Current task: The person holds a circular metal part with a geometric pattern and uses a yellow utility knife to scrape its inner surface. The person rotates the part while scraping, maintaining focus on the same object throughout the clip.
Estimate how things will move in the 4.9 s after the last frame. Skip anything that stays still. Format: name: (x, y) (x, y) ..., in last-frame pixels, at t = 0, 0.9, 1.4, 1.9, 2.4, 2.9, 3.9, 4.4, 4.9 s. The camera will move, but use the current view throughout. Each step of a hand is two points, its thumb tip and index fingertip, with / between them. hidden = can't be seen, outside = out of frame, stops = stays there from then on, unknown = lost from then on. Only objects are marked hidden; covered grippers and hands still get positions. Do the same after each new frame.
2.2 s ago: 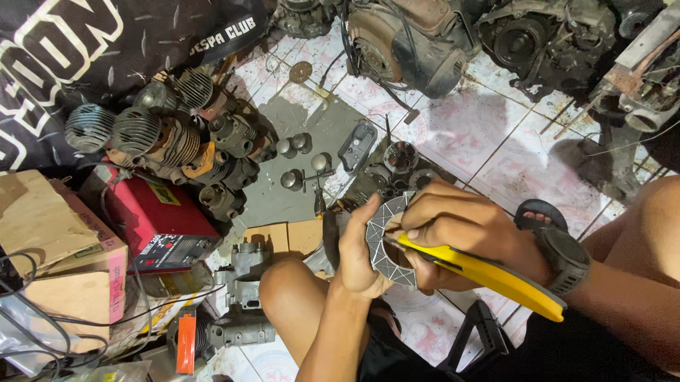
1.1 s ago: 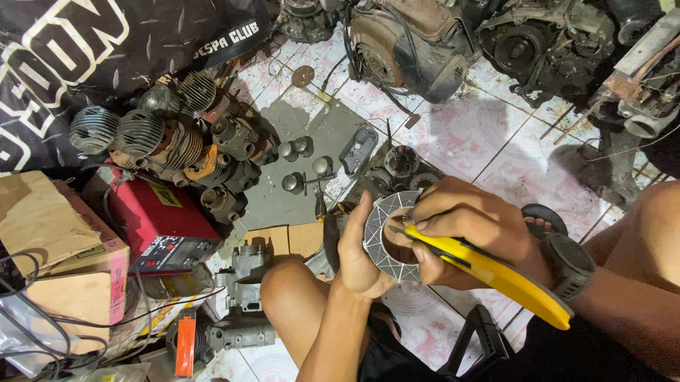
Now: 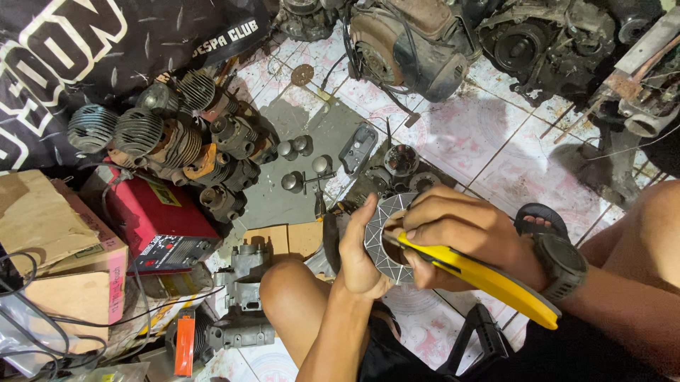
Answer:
left hand: (371, 203)/(417, 209) (374, 201)/(420, 212) (374, 202)/(416, 206) (374, 204)/(412, 213) (375, 203)/(412, 209) (375, 203)/(417, 208) (378, 208)/(410, 207) (376, 205)/(419, 219) (377, 205)/(428, 218)

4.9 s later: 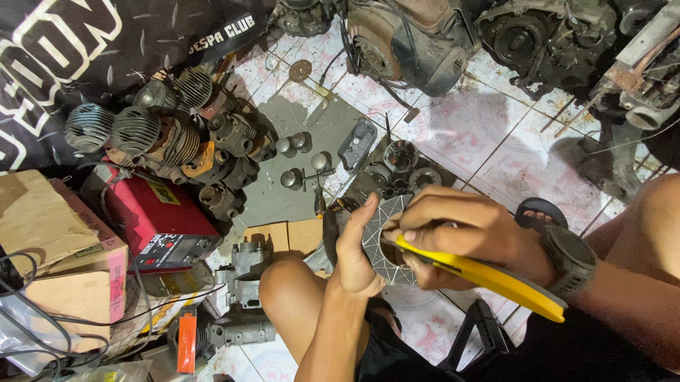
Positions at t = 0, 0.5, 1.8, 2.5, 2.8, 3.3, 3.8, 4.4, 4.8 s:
left hand: (374, 203)/(426, 216) (375, 203)/(421, 213) (375, 202)/(415, 217) (374, 203)/(421, 212) (374, 203)/(423, 211) (374, 203)/(419, 210) (375, 202)/(424, 212) (375, 202)/(421, 213) (373, 204)/(410, 217)
right hand: (405, 264)/(399, 242) (413, 281)/(405, 255) (407, 267)/(407, 252) (411, 280)/(411, 255) (409, 274)/(408, 254) (414, 278)/(414, 257) (418, 284)/(410, 255) (420, 284)/(414, 258) (418, 284)/(415, 264)

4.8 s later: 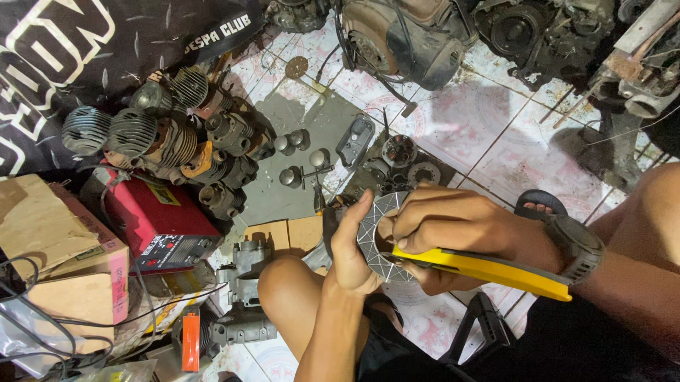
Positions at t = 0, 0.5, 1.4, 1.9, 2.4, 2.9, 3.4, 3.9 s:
yellow utility knife: (481, 267) (483, 266) (483, 258) (482, 256) stops
left hand: (367, 200)/(404, 212) (370, 199)/(416, 201) (370, 199)/(421, 201) (371, 201)/(415, 205) (372, 201)/(415, 202) (370, 199)/(408, 202) (372, 199)/(420, 205) (373, 202)/(402, 225)

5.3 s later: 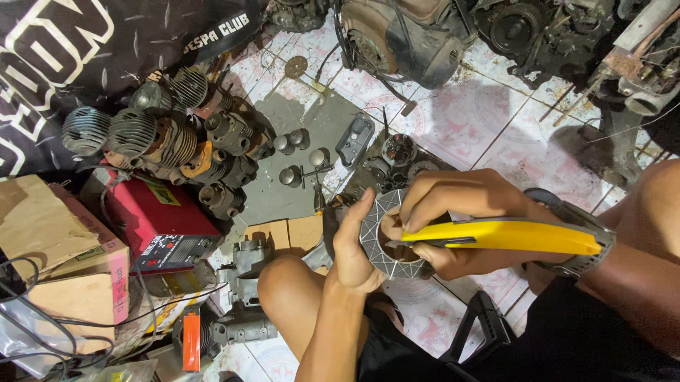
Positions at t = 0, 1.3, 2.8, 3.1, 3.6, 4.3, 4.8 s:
gray metal ring with geometric pattern: (397, 233) (374, 213) (423, 210) (417, 206) (407, 220) stops
yellow utility knife: (497, 235) (511, 249) (525, 195) (560, 216) (519, 253) (512, 256) (510, 260)
left hand: (371, 197)/(420, 214) (316, 199)/(391, 166) (370, 221)/(427, 180) (354, 219)/(393, 157) (353, 236)/(394, 172) (376, 230)/(397, 174) (375, 233)/(398, 179)
right hand: (424, 260)/(408, 234) (420, 242)/(418, 225) (449, 177)/(456, 156) (471, 189)/(478, 171) (437, 220)/(451, 209) (435, 228)/(446, 214) (435, 230)/(446, 218)

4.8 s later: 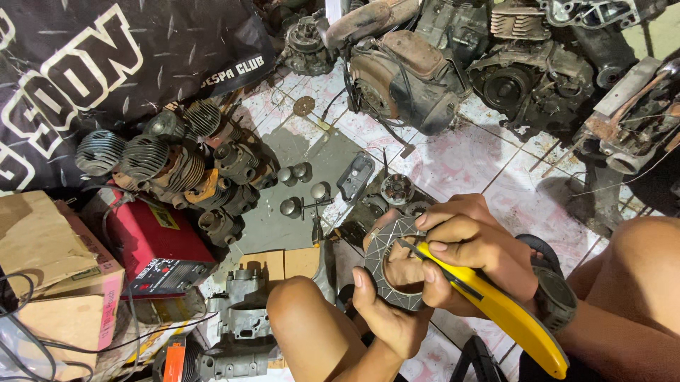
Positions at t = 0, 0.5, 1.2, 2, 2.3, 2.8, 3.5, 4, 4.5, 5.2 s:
left hand: (375, 271)/(398, 222) (363, 278)/(394, 224) (360, 279)/(391, 226) (367, 283)/(399, 234) (371, 283)/(403, 230) (370, 281)/(401, 229) (366, 284)/(398, 221) (367, 284)/(394, 224) (366, 285)/(399, 221) (369, 279)/(398, 226)
right hand: (431, 271)/(440, 261) (430, 283)/(440, 261) (431, 271)/(443, 262) (428, 284)/(435, 268) (425, 289)/(432, 270) stops

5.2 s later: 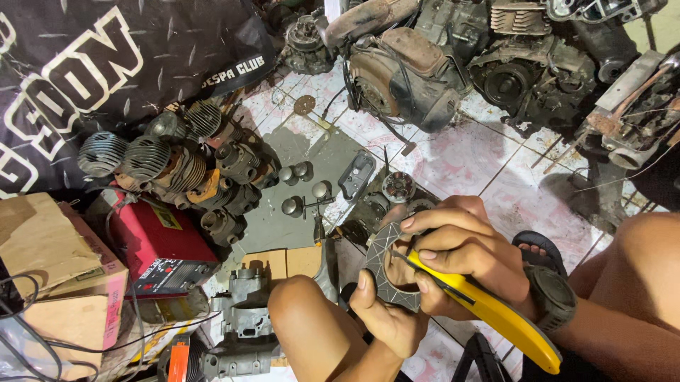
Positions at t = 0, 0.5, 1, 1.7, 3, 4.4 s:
left hand: (368, 277)/(397, 224) (364, 280)/(399, 218) (366, 275)/(394, 226) (365, 273)/(391, 227) (369, 268)/(398, 219) (353, 267)/(394, 225)
right hand: (421, 285)/(428, 269) (418, 283)/(427, 265) (414, 285)/(423, 267) (405, 291)/(421, 273) (415, 290)/(424, 266) (416, 295)/(423, 271)

